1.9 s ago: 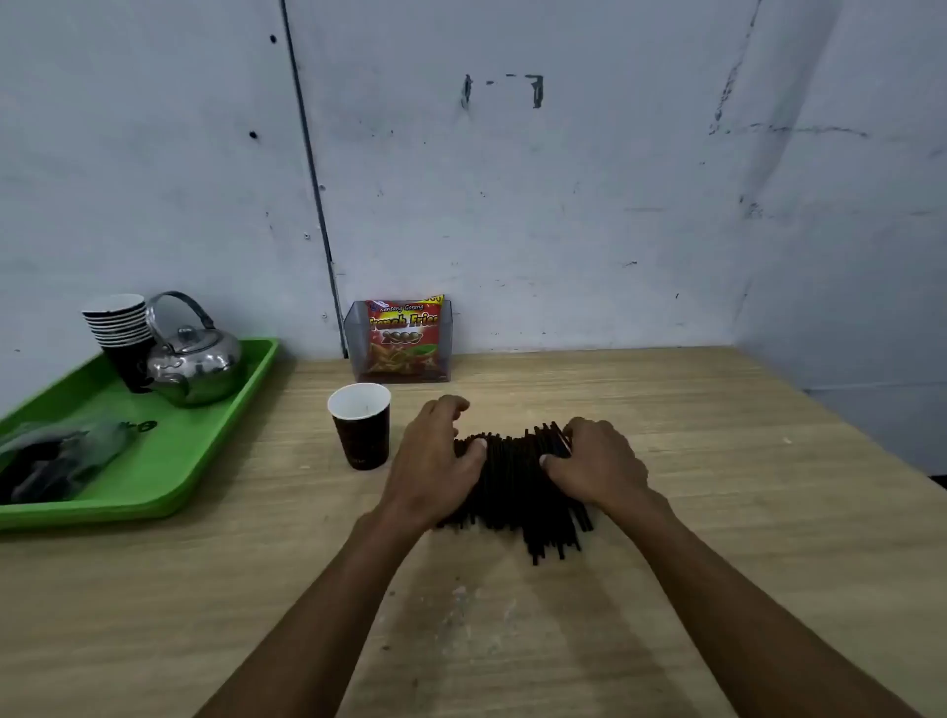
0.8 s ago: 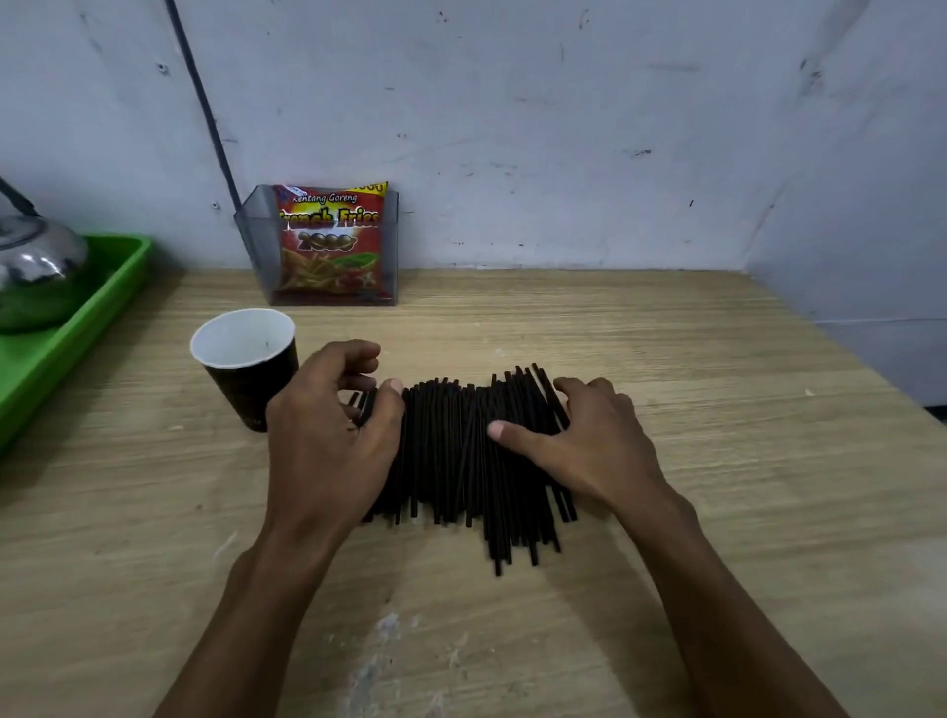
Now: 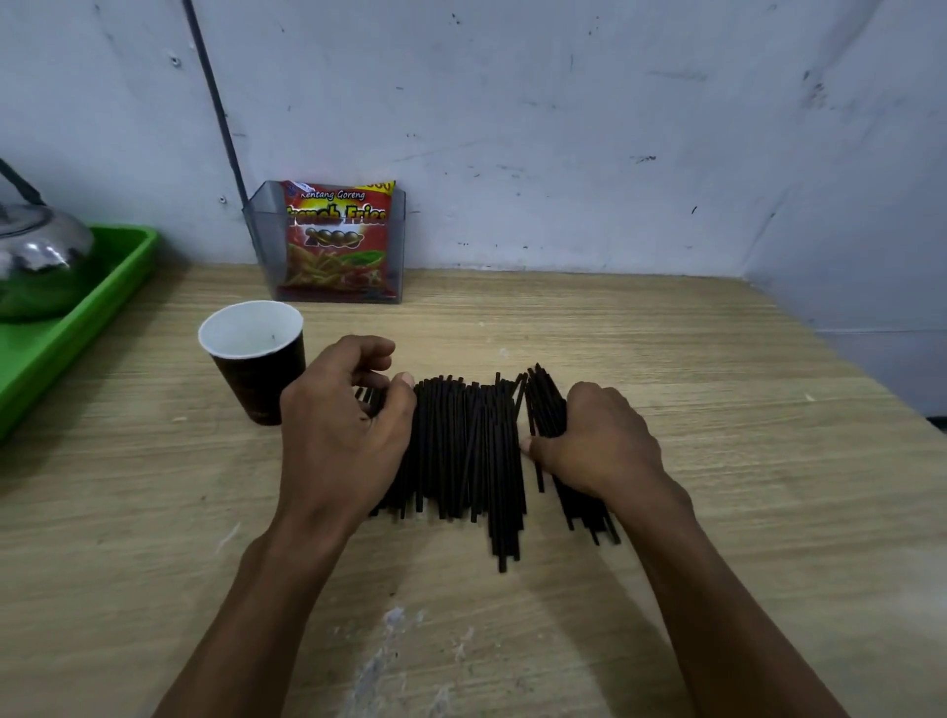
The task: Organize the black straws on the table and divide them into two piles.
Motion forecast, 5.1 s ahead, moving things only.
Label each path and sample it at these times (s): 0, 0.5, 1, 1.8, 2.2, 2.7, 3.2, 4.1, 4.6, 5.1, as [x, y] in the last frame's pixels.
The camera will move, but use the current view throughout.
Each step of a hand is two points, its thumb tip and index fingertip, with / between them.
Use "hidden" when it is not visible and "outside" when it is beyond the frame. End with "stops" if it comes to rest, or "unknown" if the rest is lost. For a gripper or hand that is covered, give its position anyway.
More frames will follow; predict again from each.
bunch of black straws: [567, 452] [557, 435] [567, 410] [721, 334] [644, 364] [622, 380] [632, 389] [559, 431] [557, 441] [567, 470]
left hand: [401, 367]/[395, 339] [408, 364]/[403, 340] [412, 366]/[410, 343] [600, 303]/[604, 300] [684, 259]/[673, 220] [748, 346]/[700, 275] [641, 291]/[619, 262] [420, 377]/[417, 355] [435, 368]/[431, 341] [422, 366]/[420, 339]
right hand: [518, 437]/[560, 423] [548, 444]/[561, 413] [575, 428]/[575, 401] [676, 291]/[690, 316] [611, 339]/[616, 356] [587, 356]/[581, 371] [587, 360]/[610, 372] [508, 460]/[556, 438] [563, 444]/[562, 420] [575, 459]/[562, 439]

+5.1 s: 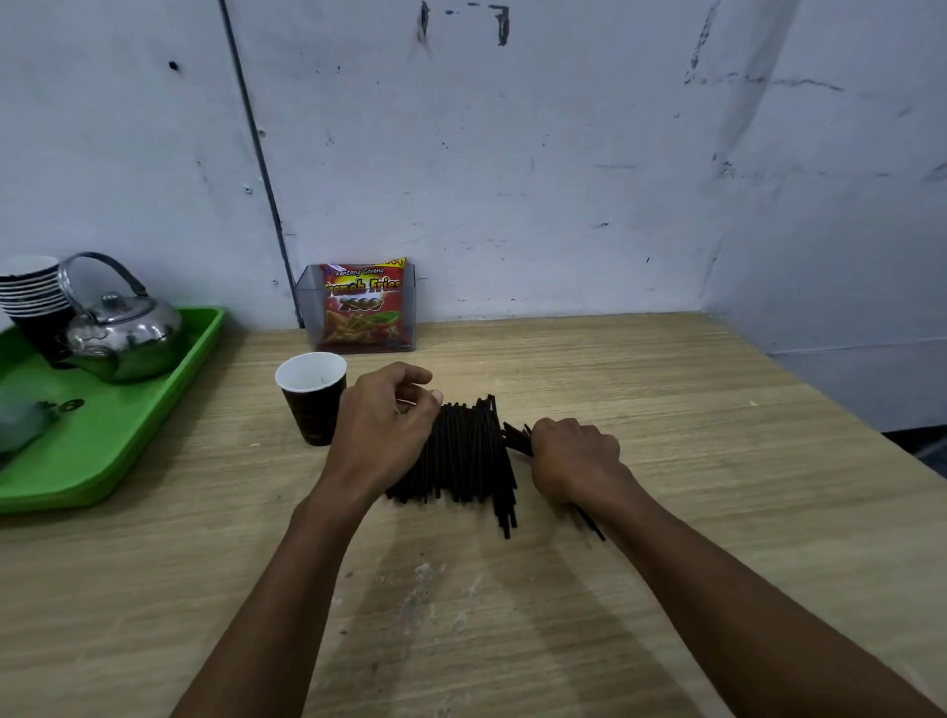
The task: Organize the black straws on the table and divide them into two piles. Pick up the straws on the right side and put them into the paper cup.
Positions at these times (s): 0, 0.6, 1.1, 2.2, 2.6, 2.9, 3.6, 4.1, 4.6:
bunch of black straws: [547, 462] [551, 462] [549, 465] [575, 419] [567, 422] [563, 421] [478, 389] [356, 305] [329, 349]
left hand: [433, 384]/[431, 367] [435, 393]/[433, 366] [458, 391]/[459, 368] [567, 367]/[557, 330] [610, 376]/[583, 318] [623, 421]/[580, 354] [310, 364]/[266, 327] [360, 416]/[303, 369] [340, 406]/[312, 382]
right hand: [552, 452]/[542, 440] [565, 466]/[556, 448] [563, 476]/[556, 463] [542, 403]/[540, 421] [542, 413]/[537, 429] [552, 422]/[540, 413] [432, 369]/[470, 406] [318, 275]/[316, 306] [279, 356]/[298, 357]

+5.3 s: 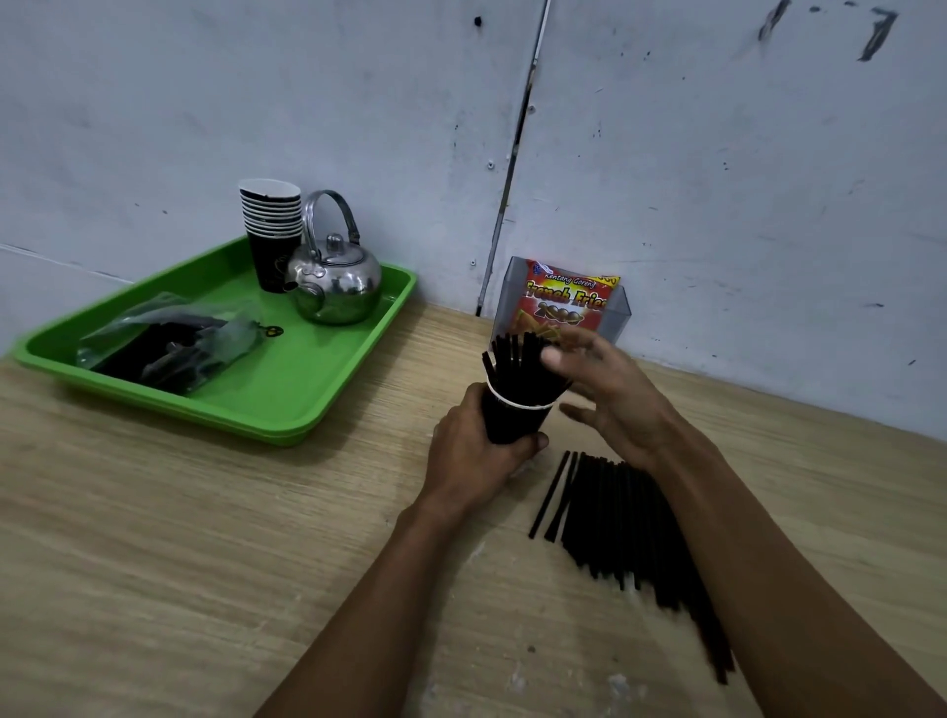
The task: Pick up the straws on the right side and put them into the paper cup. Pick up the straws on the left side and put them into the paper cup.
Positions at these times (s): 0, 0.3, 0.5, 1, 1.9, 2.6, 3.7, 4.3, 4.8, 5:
bunch of black straws: [590, 514] [590, 514] [590, 514] [590, 514] [600, 513] [606, 489] [591, 451] [553, 537] [559, 555] [561, 562]
left hand: [550, 435]/[509, 397] [551, 437]/[509, 395] [553, 450]/[500, 380] [490, 403]/[494, 434] [606, 506]/[603, 486] [607, 502]/[599, 485] [610, 463]/[611, 474] [601, 522]/[603, 569] [600, 533]/[620, 537] [600, 536]/[614, 548]
right hand: [536, 356]/[544, 328] [539, 333]/[535, 305] [608, 333]/[592, 305] [757, 505]/[737, 498] [754, 551]/[746, 528] [749, 553]/[745, 530] [760, 554]/[750, 535] [659, 463]/[638, 427] [500, 479]/[551, 525] [521, 442]/[549, 489]

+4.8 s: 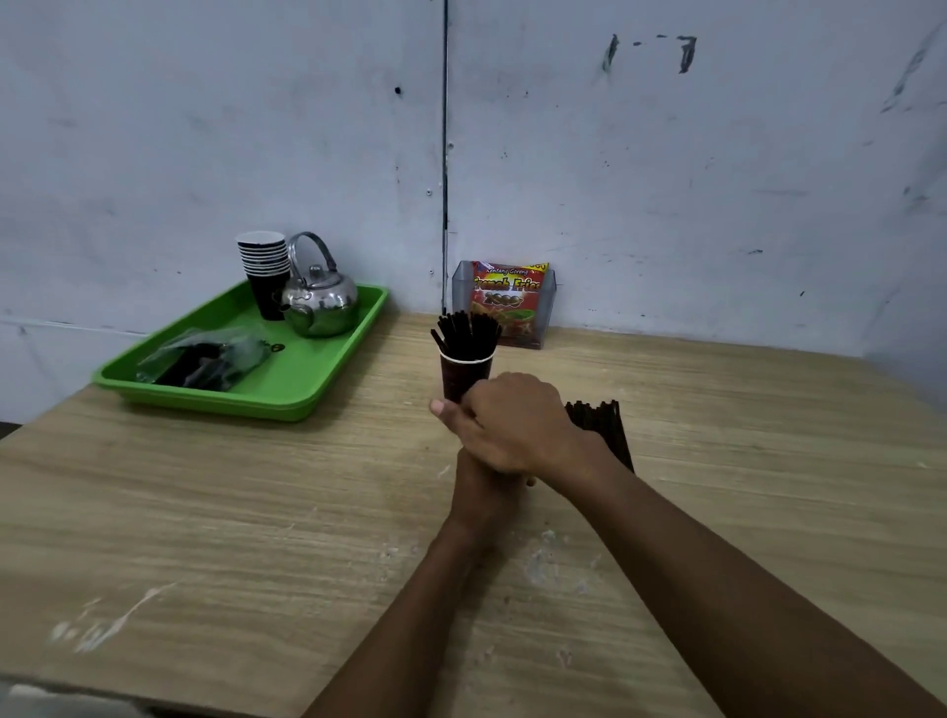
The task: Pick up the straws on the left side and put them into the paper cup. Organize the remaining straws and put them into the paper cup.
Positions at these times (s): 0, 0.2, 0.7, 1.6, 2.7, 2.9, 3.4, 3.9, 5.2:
bunch of black straws: [493, 452] [496, 457] [472, 420] [440, 318] [464, 333] [464, 332] [465, 333] [455, 328] [462, 337]
left hand: [522, 434]/[532, 431] [521, 435]/[533, 442] [506, 391]/[510, 428] [470, 298]/[465, 304] [459, 289]/[478, 309] [454, 270]/[473, 272] [481, 292]/[461, 265] [487, 339]/[478, 277] [466, 297]/[461, 293]
right hand: [434, 394]/[481, 428] [439, 364]/[474, 402] [557, 339]/[539, 368] [443, 383]/[471, 336] [445, 383]/[475, 327] [448, 388]/[481, 328] [480, 299]/[498, 247] [442, 273]/[431, 262] [483, 331]/[500, 296]

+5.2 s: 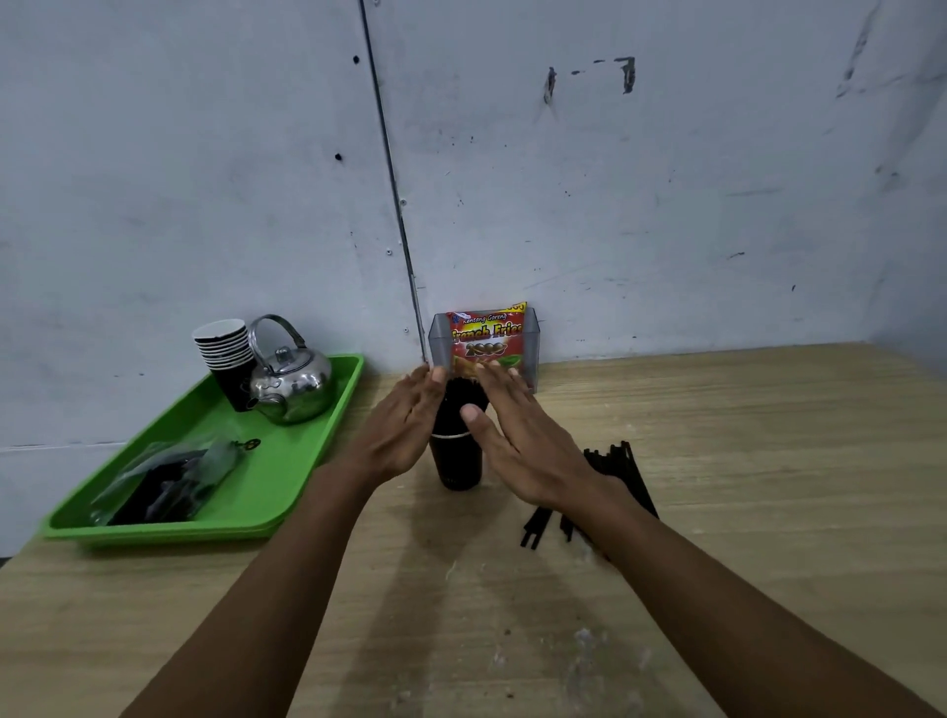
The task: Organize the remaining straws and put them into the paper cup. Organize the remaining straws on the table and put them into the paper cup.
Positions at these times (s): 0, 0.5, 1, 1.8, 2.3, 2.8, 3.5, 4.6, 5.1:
bunch of black straws: [616, 477] [616, 477] [628, 510] [608, 502] [622, 498] [653, 468] [704, 444] [731, 477] [729, 471]
left hand: [442, 371]/[438, 360] [515, 411]/[523, 413] [554, 498]/[555, 500] [500, 492]/[518, 478] [498, 491]/[519, 484] [498, 493]/[516, 480] [506, 499]/[523, 480] [658, 457]/[702, 392] [635, 464]/[676, 385]
right hand: [468, 407]/[480, 359] [601, 448]/[595, 412] [666, 498]/[670, 494] [575, 501]/[613, 484] [616, 495]/[621, 481] [630, 446]/[629, 435] [660, 424]/[679, 402] [686, 466]/[684, 474] [676, 440]/[698, 486]

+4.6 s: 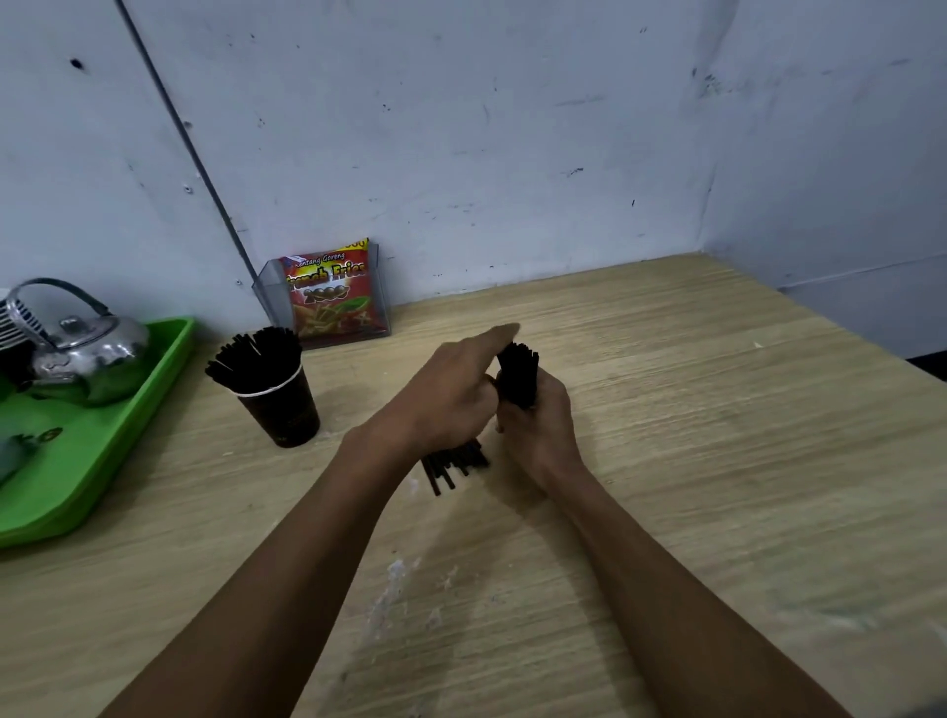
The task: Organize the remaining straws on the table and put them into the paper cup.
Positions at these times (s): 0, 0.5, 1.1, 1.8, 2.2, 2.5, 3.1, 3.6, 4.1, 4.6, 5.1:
bunch of black straws: [518, 391] [526, 384] [348, 303] [263, 291] [276, 301] [272, 310] [266, 336] [293, 349] [275, 369] [277, 363] [279, 357]
left hand: [464, 382]/[509, 311] [434, 392]/[474, 306] [204, 438]/[186, 395] [298, 406]/[252, 366] [298, 398]/[272, 377] [294, 398]/[270, 375] [294, 401]/[268, 377] [290, 401]/[268, 378] [288, 401]/[270, 382] [289, 398]/[274, 373] [294, 426]/[245, 370]
right hand: [490, 387]/[494, 395] [487, 362]/[510, 405] [279, 268]/[305, 324] [179, 270]/[217, 313] [204, 285]/[230, 323] [198, 320]/[226, 333] [191, 268]/[216, 323] [246, 317]/[244, 316] [182, 331]/[233, 343] [164, 388]/[168, 344] [255, 302]/[273, 273]

